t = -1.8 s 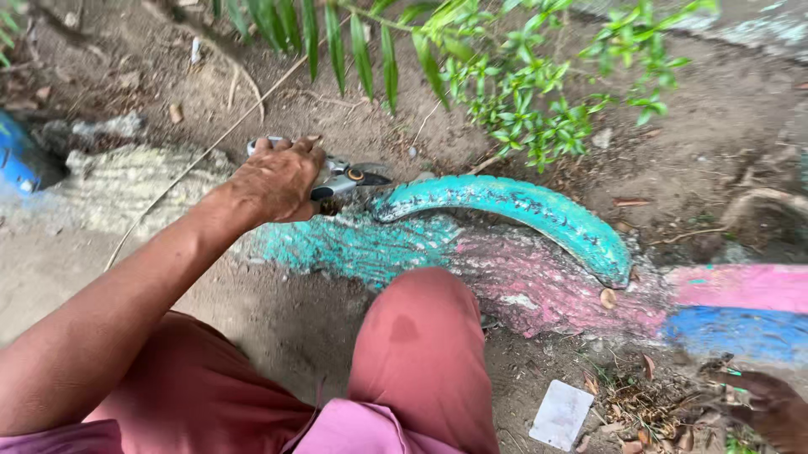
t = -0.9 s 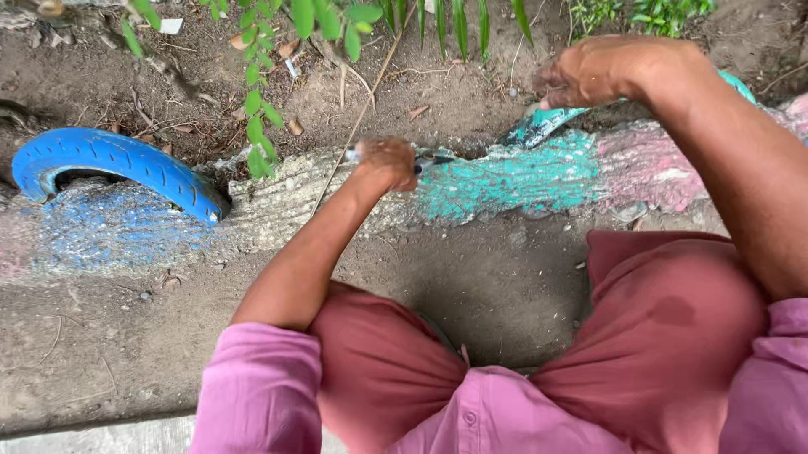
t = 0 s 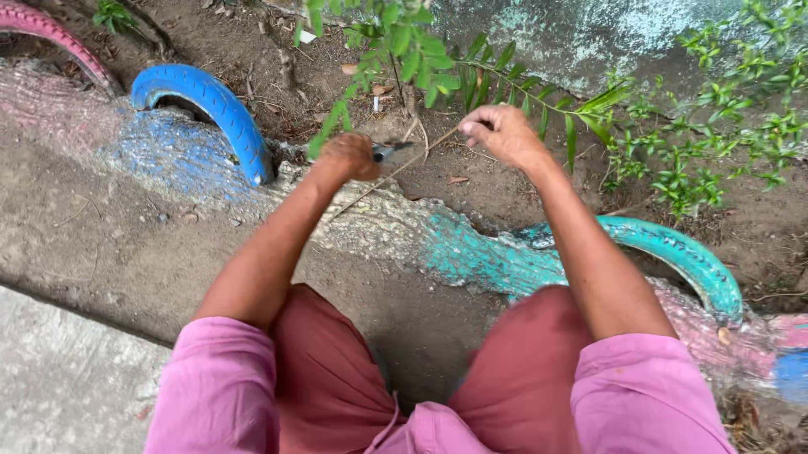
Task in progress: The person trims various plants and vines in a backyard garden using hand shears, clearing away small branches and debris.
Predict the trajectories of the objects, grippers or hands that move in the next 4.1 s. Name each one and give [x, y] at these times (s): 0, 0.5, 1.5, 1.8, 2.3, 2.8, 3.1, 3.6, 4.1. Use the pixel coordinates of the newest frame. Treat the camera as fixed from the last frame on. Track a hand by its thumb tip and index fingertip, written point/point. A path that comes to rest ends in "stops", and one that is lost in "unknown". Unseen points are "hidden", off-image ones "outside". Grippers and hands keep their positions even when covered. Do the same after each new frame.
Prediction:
pruning shears: [381, 151] [351, 120] [301, 152] [320, 143] [354, 112] [384, 116] [403, 104] [408, 101] [379, 121]
thin green leafy sprig: hidden hidden hidden hidden hidden hidden [410, 124] [430, 105] [428, 113]
left hand: [366, 157]/[359, 165] [334, 143]/[324, 136] [299, 171]/[288, 169] [326, 158]/[317, 162] [359, 123]/[355, 124] [384, 128]/[376, 130] [395, 117]/[390, 122] [405, 111]/[399, 114] [379, 140]/[365, 134]
right hand: [465, 123]/[463, 124] [435, 97]/[428, 93] [411, 109]/[411, 117] [394, 168]/[389, 170] [392, 186]/[385, 186] [420, 64]/[414, 53] [423, 62]/[423, 55] [424, 72]/[430, 62] [429, 93]/[430, 83]

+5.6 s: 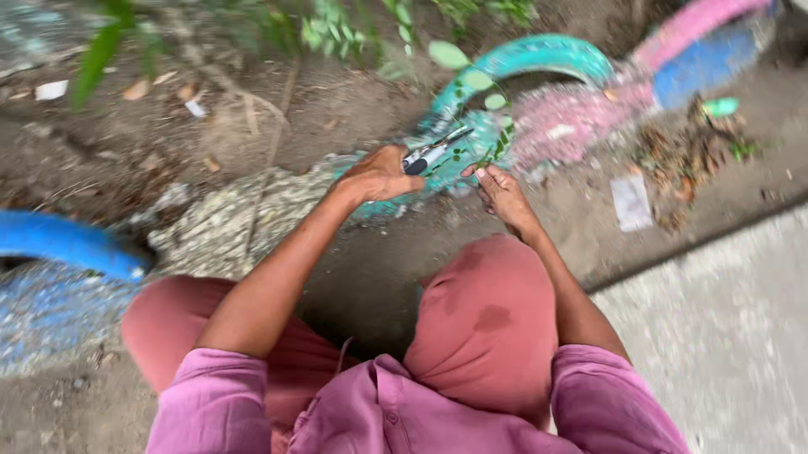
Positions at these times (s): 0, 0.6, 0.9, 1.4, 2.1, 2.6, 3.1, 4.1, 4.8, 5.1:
pruning shears: [427, 154] [612, 234] [556, 242] [634, 255] [377, 150] [246, 164] [193, 156] [76, 143] [50, 26] [60, 29]
thin green leafy sprig: [486, 145] [658, 273] [799, 219] hidden hidden hidden hidden hidden hidden hidden
pale forked bare twig: hidden hidden hidden hidden hidden hidden hidden [27, 84] [80, 69] [96, 79]
left hand: [419, 187]/[405, 175] [603, 253]/[591, 252] [567, 256]/[560, 261] [655, 259]/[638, 262] [398, 185]/[391, 172] [246, 191]/[223, 189] [182, 187]/[175, 182] [89, 169]/[101, 162] [67, 48]/[83, 57] [88, 47]/[88, 53]
right hand: [480, 174]/[468, 180] [658, 277]/[643, 281] [765, 222]/[763, 216] [798, 259]/[782, 242] [543, 54]/[545, 73] outside outside [219, 111]/[235, 105] [252, 111]/[268, 109] [258, 117]/[268, 113]

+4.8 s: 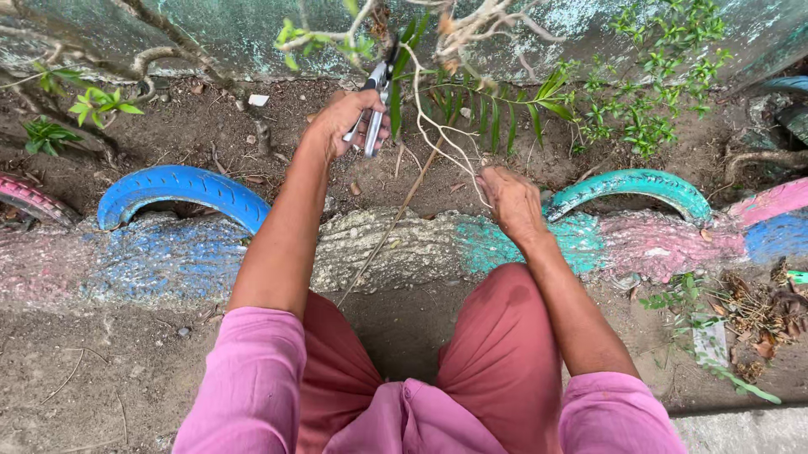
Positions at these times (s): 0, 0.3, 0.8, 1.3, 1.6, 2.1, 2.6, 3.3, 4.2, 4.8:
pruning shears: [376, 91] [371, 92] [423, 218] [467, 230] [407, 177] [363, 162] [361, 161] [373, 169] [373, 172] [374, 162]
pale forked bare twig: [442, 134] [445, 141] [551, 198] [624, 284] [667, 336] [667, 336] [667, 336] [667, 336] [667, 336] hidden
bunch of thin dry twigs: hidden hidden hidden hidden hidden hidden hidden [514, 108] [433, 100] outside
left hand: [380, 106]/[380, 112] [381, 106]/[376, 110] [415, 240]/[404, 229] [459, 251]/[441, 233] [415, 205]/[412, 199] [371, 191]/[363, 180] [365, 190]/[365, 173] [370, 196]/[380, 182] [372, 197]/[382, 183] [374, 186]/[382, 173]
right hand: [479, 181]/[487, 183] [477, 186]/[483, 185] [557, 258]/[545, 261] [688, 303]/[701, 293] [524, 211]/[523, 203] [474, 17]/[418, 24] [453, 72]/[434, 82] [525, 121]/[515, 127] [478, 114]/[465, 119] outside

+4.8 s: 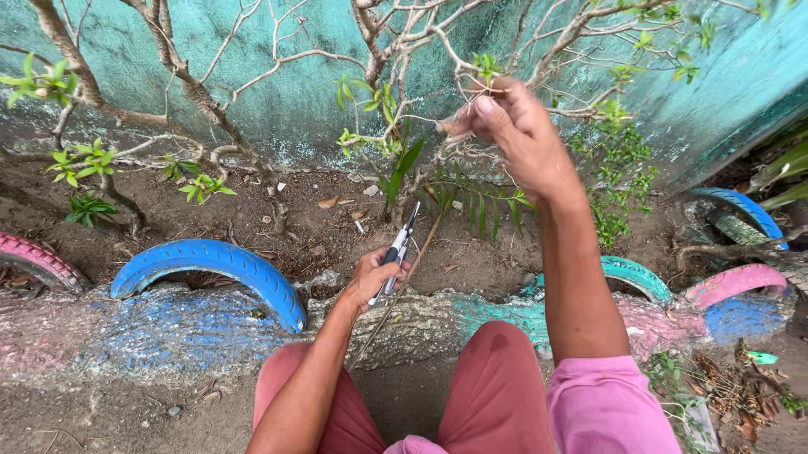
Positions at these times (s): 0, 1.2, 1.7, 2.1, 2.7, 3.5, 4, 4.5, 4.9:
pruning shears: [398, 248] [381, 243] [358, 244] [346, 241] [309, 243] [320, 178] [335, 159] [387, 273] [402, 269]
bunch of thin dry twigs: [467, 116] [411, 180] [317, 179] [251, 131] [336, 214] [409, 230] [422, 243] [505, 281] [657, 360]
left hand: [399, 269]/[403, 258] [392, 259]/[393, 252] [365, 247]/[370, 245] [355, 244]/[360, 241] [320, 251]/[320, 245] [319, 211]/[321, 196] [331, 196]/[319, 186] [394, 291]/[383, 290] [413, 278]/[410, 281]
right hand: [483, 105]/[484, 86] [413, 164]/[413, 190] [330, 145]/[308, 143] [294, 85]/[281, 83] [367, 152]/[354, 178] [398, 179]/[391, 188] [397, 187]/[393, 207] [513, 299]/[520, 297] [536, 288]/[544, 263]

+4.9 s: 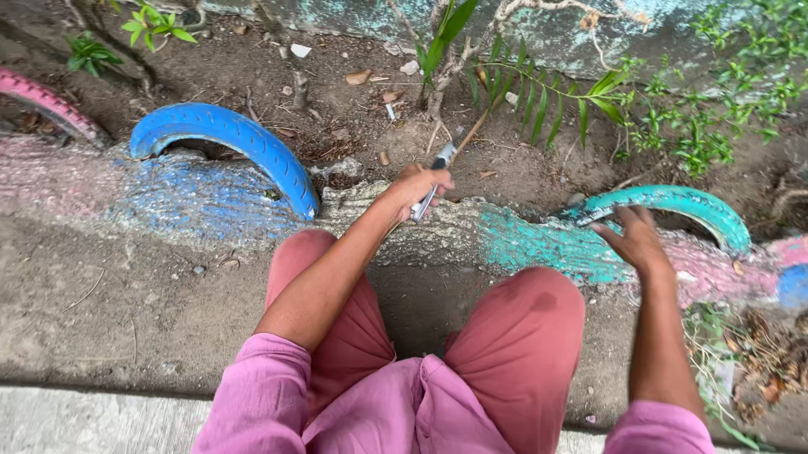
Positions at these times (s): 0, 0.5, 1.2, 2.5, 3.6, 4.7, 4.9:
pruning shears: [438, 168] [327, 145] [312, 183] [309, 71] [345, 111] outside outside
left hand: [447, 181]/[444, 184] [336, 189]/[310, 160] [311, 221]/[288, 191] [319, 104]/[315, 99] [333, 143]/[332, 125] [374, 38]/[368, 4] [393, 6]/outside
right hand: [593, 231]/[617, 205] [444, 198]/[436, 173] [376, 95]/[373, 90] [393, 57]/[401, 62] outside outside outside

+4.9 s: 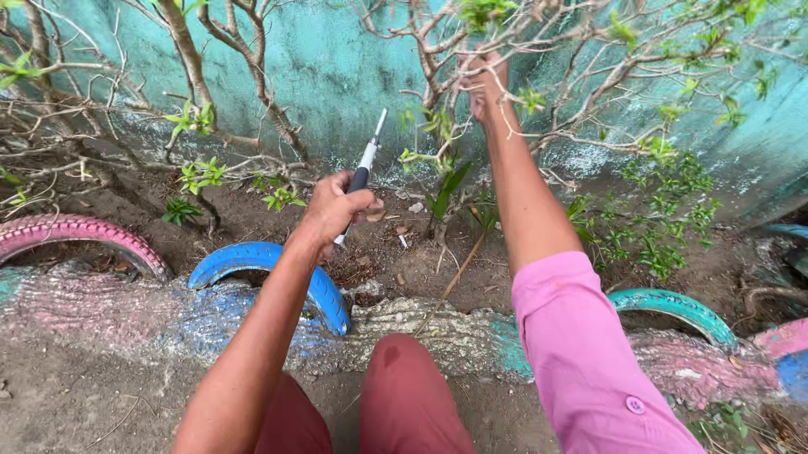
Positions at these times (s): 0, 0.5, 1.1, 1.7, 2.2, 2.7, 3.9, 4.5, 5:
pruning shears: [365, 164] [376, 216] [380, 210] [394, 119] [354, 194] [399, 263] [346, 246] [326, 244] [280, 288]
pale branching dry twig: hidden [480, 108] [484, 109] [481, 129] [608, 433] [608, 433] [608, 433] [608, 433] hidden
left hand: [375, 200]/[370, 187] [383, 239]/[384, 227] [387, 231]/[387, 226] [401, 125]/[402, 138] [353, 215]/[366, 205] [398, 282]/[398, 282] [337, 283]/[340, 262] [327, 282]/[322, 263] [289, 323]/[285, 309]
right hand: [480, 49]/[473, 41] [470, 69]/[449, 65] [492, 75]/[487, 72] [472, 109]/[467, 117] [474, 164]/[463, 165] [580, 394]/[594, 410] [439, 16]/outside [435, 115]/[426, 112] [314, 220]/[314, 214]

